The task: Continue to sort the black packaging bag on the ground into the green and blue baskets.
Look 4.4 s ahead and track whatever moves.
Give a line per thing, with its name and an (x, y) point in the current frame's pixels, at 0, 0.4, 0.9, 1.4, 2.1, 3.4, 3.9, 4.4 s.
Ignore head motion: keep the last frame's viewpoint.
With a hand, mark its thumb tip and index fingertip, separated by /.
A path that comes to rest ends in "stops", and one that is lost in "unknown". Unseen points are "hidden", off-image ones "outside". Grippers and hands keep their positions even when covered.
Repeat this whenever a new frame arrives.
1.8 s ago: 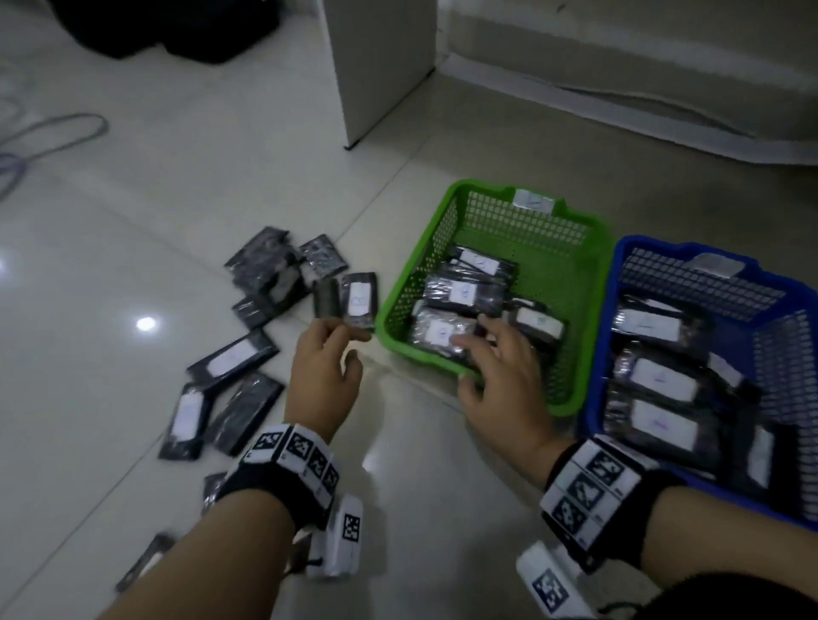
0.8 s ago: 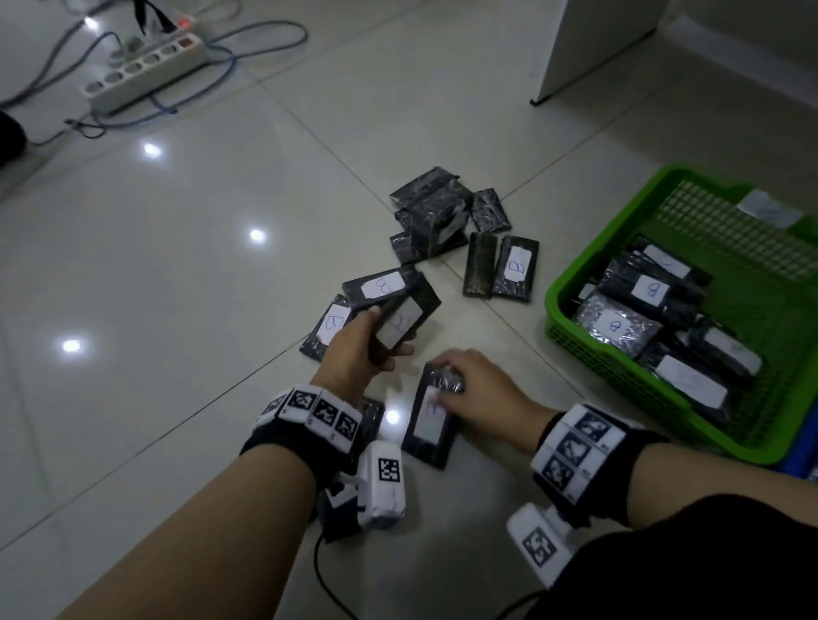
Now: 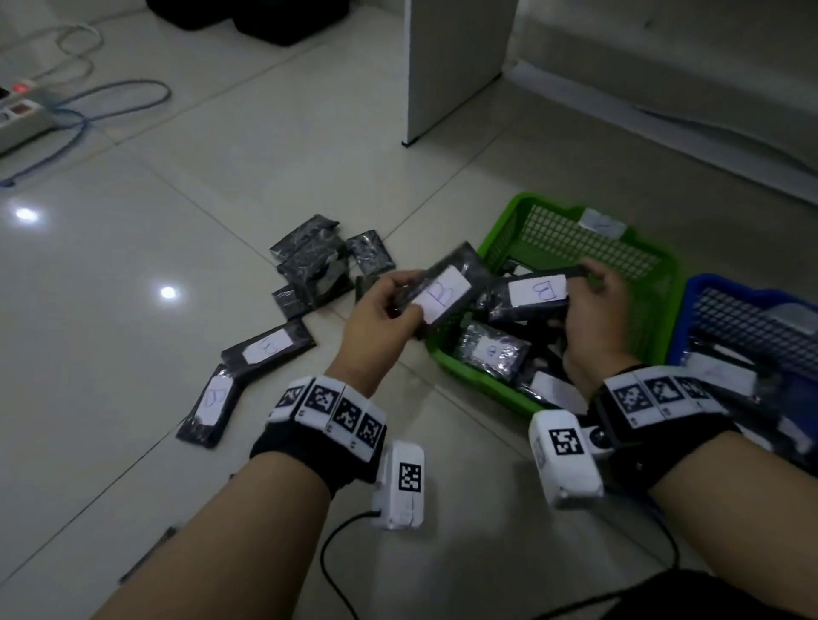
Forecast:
black bag with white label: (444, 291) (504, 356) (494, 352) (494, 352) (494, 352) hidden hidden hidden
black bag with white label: (537, 293) (524, 316) (526, 317) (526, 317) (526, 317) hidden hidden hidden
black bag with white label: (252, 495) (252, 495) (245, 502) (240, 509) (158, 424) (499, 358) (487, 351) (487, 351)
wide black bag with white label: hidden hidden hidden (235, 589) (232, 503) (517, 310) stops
black bag with white label: (211, 403) (211, 403) (211, 403) (211, 403) (211, 403) (211, 403) (227, 383) (213, 407)
left hand: (423, 313)/(431, 282) (473, 345)/(491, 325) (316, 398)/(332, 385) (242, 511)/(231, 471) (152, 404)/(167, 387) (472, 339)/(485, 325) (246, 401)/(227, 371) (210, 420)/(196, 410)
right hand: (571, 285)/(576, 263) (554, 325)/(563, 309) (411, 406)/(389, 395) (288, 496)/(273, 483) (248, 520)/(257, 499) (541, 334)/(537, 308) (382, 408)/(355, 385) (286, 364)/(254, 330)

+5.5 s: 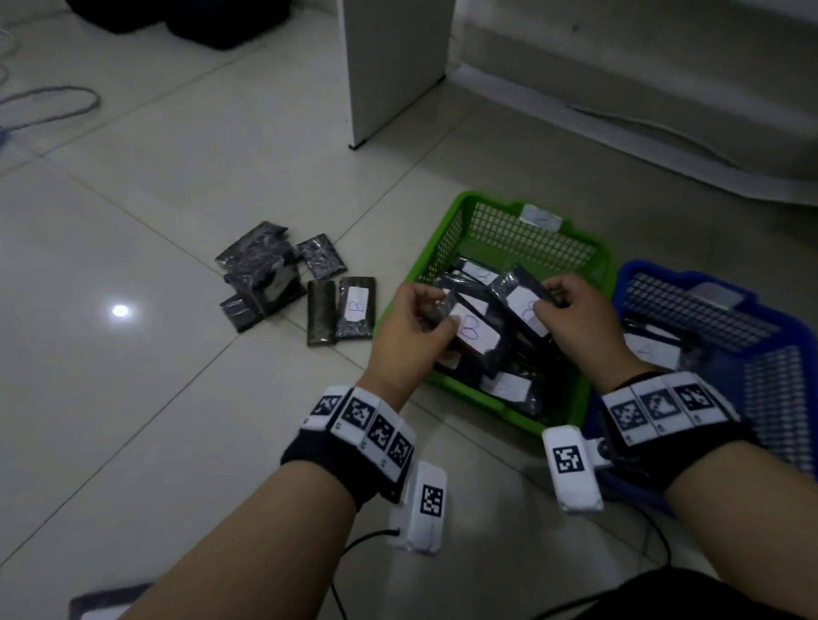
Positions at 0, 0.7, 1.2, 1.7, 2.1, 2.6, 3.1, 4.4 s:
black bag with white label: (473, 330) (535, 382) stops
black bag with white label: (524, 304) (542, 337) (542, 330) (542, 330) (542, 330) (542, 330) (542, 330) hidden
narrow olive-black bag: (321, 312) (321, 312) (321, 312) (315, 315) (292, 336) (340, 283) (507, 347) (513, 367)
black bag with white label: (357, 307) (357, 307) (357, 307) (348, 309) (333, 295) (402, 225) (548, 294) (535, 331)
left hand: (461, 317)/(442, 298) (499, 365)/(498, 346) (326, 345)/(332, 336) (318, 359)/(316, 333) (284, 351)/(276, 343) (320, 294)/(325, 292) (495, 340)/(495, 326) (205, 455)/(223, 442)
right hand: (535, 303)/(538, 297) (552, 344)/(566, 320) (433, 374)/(419, 356) (352, 340)/(345, 300) (335, 336)/(332, 309) (412, 249)/(417, 227) (566, 317)/(577, 308) (321, 472)/(294, 438)

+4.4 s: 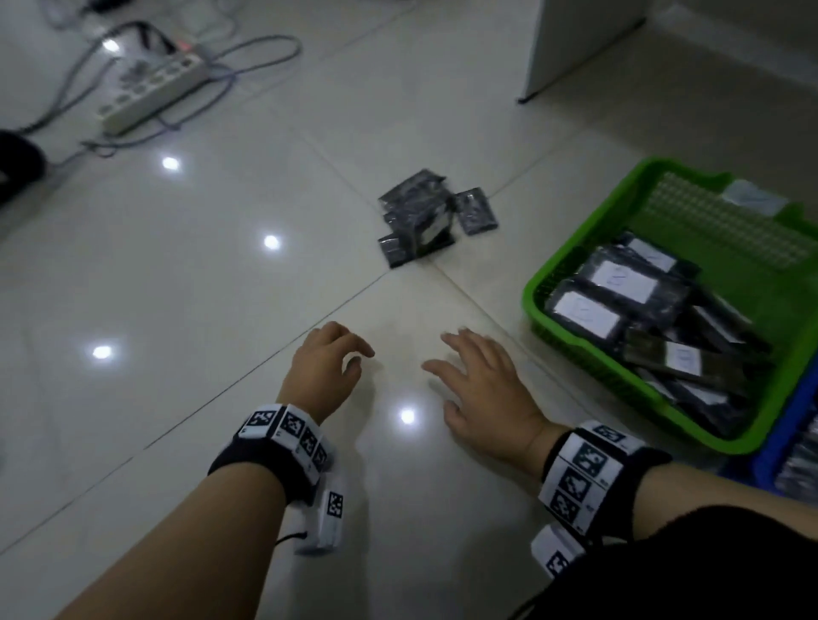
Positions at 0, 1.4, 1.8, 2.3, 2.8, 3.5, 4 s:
black bag with white label: hidden (359, 265) (426, 246) (619, 235) (685, 245) (734, 248) (672, 233)
thick black bag with white label: (423, 221) (415, 228) (477, 214) (712, 231) (734, 261) (746, 262) (746, 262)
left hand: (355, 363)/(369, 357) (349, 256)/(350, 257) (418, 248)/(420, 234) (605, 233)/(587, 213) (666, 246)/(650, 214) (706, 247)/(715, 229) (616, 208)/(631, 207)
right hand: (449, 405)/(429, 370) (431, 223)/(409, 197) (491, 191)/(493, 196) (756, 225)/(736, 225) (762, 279)/(755, 256) (744, 256)/(748, 257) (705, 243)/(682, 222)

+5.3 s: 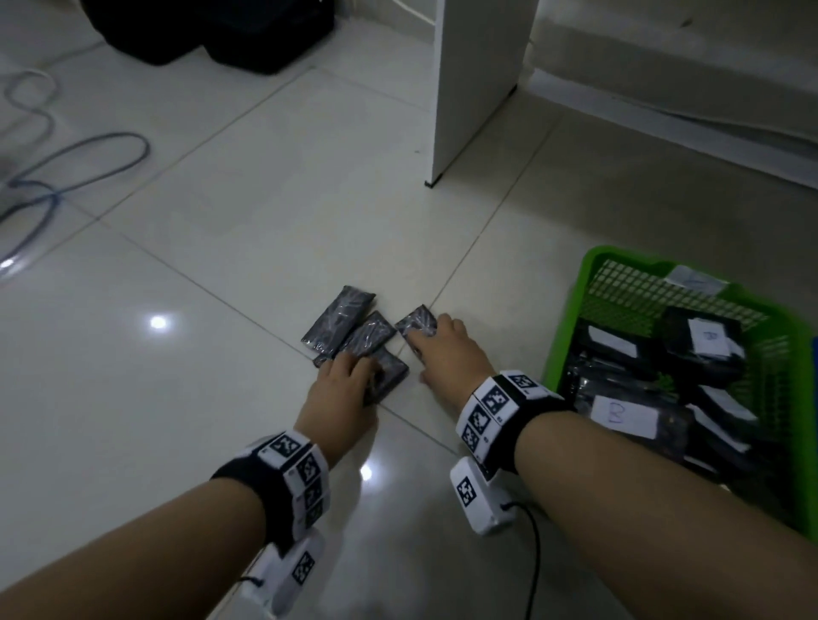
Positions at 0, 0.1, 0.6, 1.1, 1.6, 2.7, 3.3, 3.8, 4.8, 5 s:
black bag with white label: (382, 375) (377, 367) (449, 336) (654, 318) (619, 349) hidden hidden hidden hidden hidden
small shiny black bag: (418, 326) (419, 332) (489, 297) (724, 349) (679, 371) (631, 351) stops
black bag with white label: (339, 320) (339, 320) (339, 320) (339, 320) (339, 320) (363, 340) (361, 349) (379, 317) (627, 362) (620, 362)
slim black bag with white label: (366, 336) (366, 336) (366, 336) (366, 336) (366, 336) (366, 336) (374, 406) (435, 320) (693, 332) (659, 333)
left hand: (371, 407)/(376, 371) (364, 387)/(372, 361) (440, 337)/(449, 316) (623, 307)/(646, 289) (601, 336)/(622, 330) (358, 384)/(359, 342) (337, 372)/(345, 365) (360, 328)/(371, 317) (598, 341)/(610, 333) (589, 334)/(584, 323)
right hand: (430, 367)/(415, 336) (433, 361)/(425, 329) (516, 309)/(513, 297) (762, 359)/(740, 336) (731, 378)/(709, 357) (417, 386)/(401, 340) (397, 392)/(382, 363) (458, 347)/(454, 335) (705, 344)/(709, 354) (682, 339)/(670, 343)

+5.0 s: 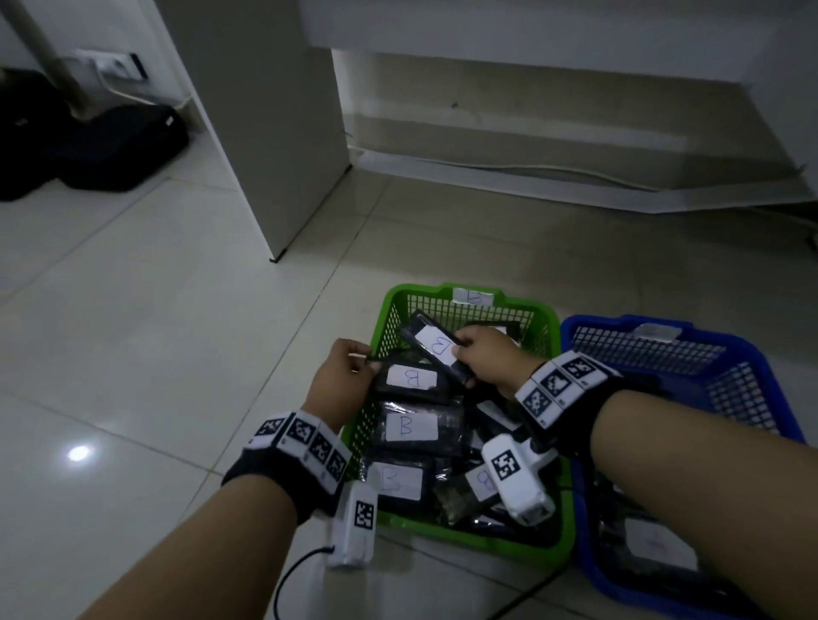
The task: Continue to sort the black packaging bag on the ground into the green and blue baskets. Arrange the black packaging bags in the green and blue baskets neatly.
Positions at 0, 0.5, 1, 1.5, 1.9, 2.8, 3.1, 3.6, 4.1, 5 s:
black bag with white label: (412, 378) (398, 378) (399, 377) (415, 367) (413, 353) (442, 332) stops
slim black bag with white label: (437, 346) (415, 354) (426, 340) (429, 331) (429, 333) hidden hidden hidden hidden hidden
left hand: (373, 361)/(370, 354) (360, 360)/(368, 354) (361, 359)/(371, 354) (377, 355)/(385, 344) (372, 345)/(383, 335) (379, 362)/(379, 326) (376, 371)/(374, 328) (377, 368)/(371, 327) (376, 376)/(366, 339) (400, 434)/(395, 390)
right hand: (454, 348)/(447, 353) (429, 364)/(433, 369) (451, 341)/(445, 337) (457, 325)/(442, 315) (464, 356)/(456, 346) (456, 346)/(454, 326) (463, 345)/(448, 348) (430, 377)/(423, 345) (417, 379)/(409, 349) (431, 423)/(435, 392)

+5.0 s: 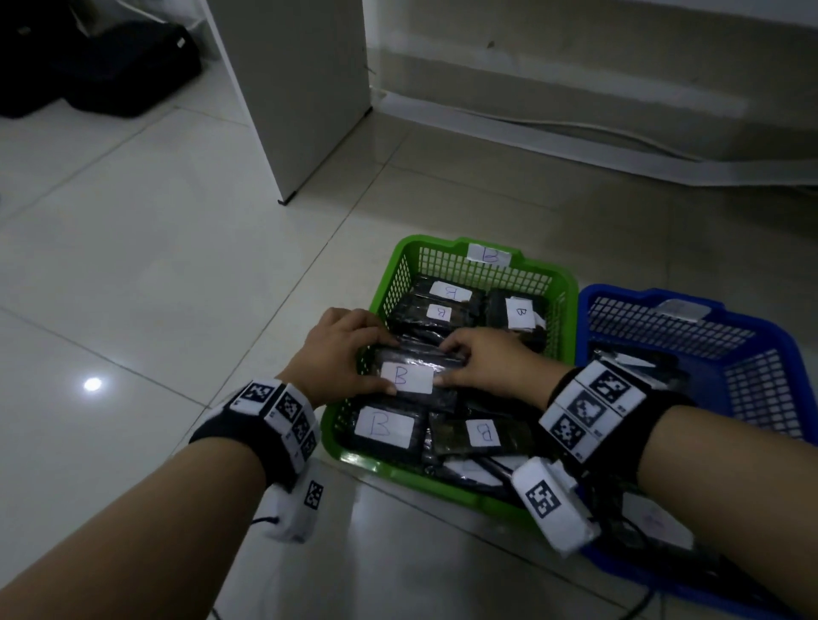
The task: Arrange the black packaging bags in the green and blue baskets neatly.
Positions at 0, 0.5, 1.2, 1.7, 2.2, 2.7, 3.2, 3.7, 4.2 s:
wide black bag with white label: (412, 377) (409, 377) (409, 377) (409, 377) (409, 377) (409, 377) (406, 377) (438, 295) (430, 307)
small shiny black bag: (431, 312) (437, 311) (430, 290) (432, 282) (429, 279) (446, 276) stops
left hand: (399, 387)/(398, 343) (380, 336)/(379, 300) (368, 336)/(372, 296) (369, 338)/(372, 296) (369, 338)/(372, 297) (368, 337)/(371, 296) (368, 333)/(374, 298) (366, 332)/(374, 309) (364, 336)/(374, 309)
right hand: (432, 380)/(439, 350) (453, 336)/(452, 302) (444, 322)/(444, 297) (457, 294)/(453, 262) (446, 307)/(437, 261) (437, 331)/(418, 335) (415, 400)/(422, 357) (448, 314)/(449, 287) (441, 322)/(446, 304)

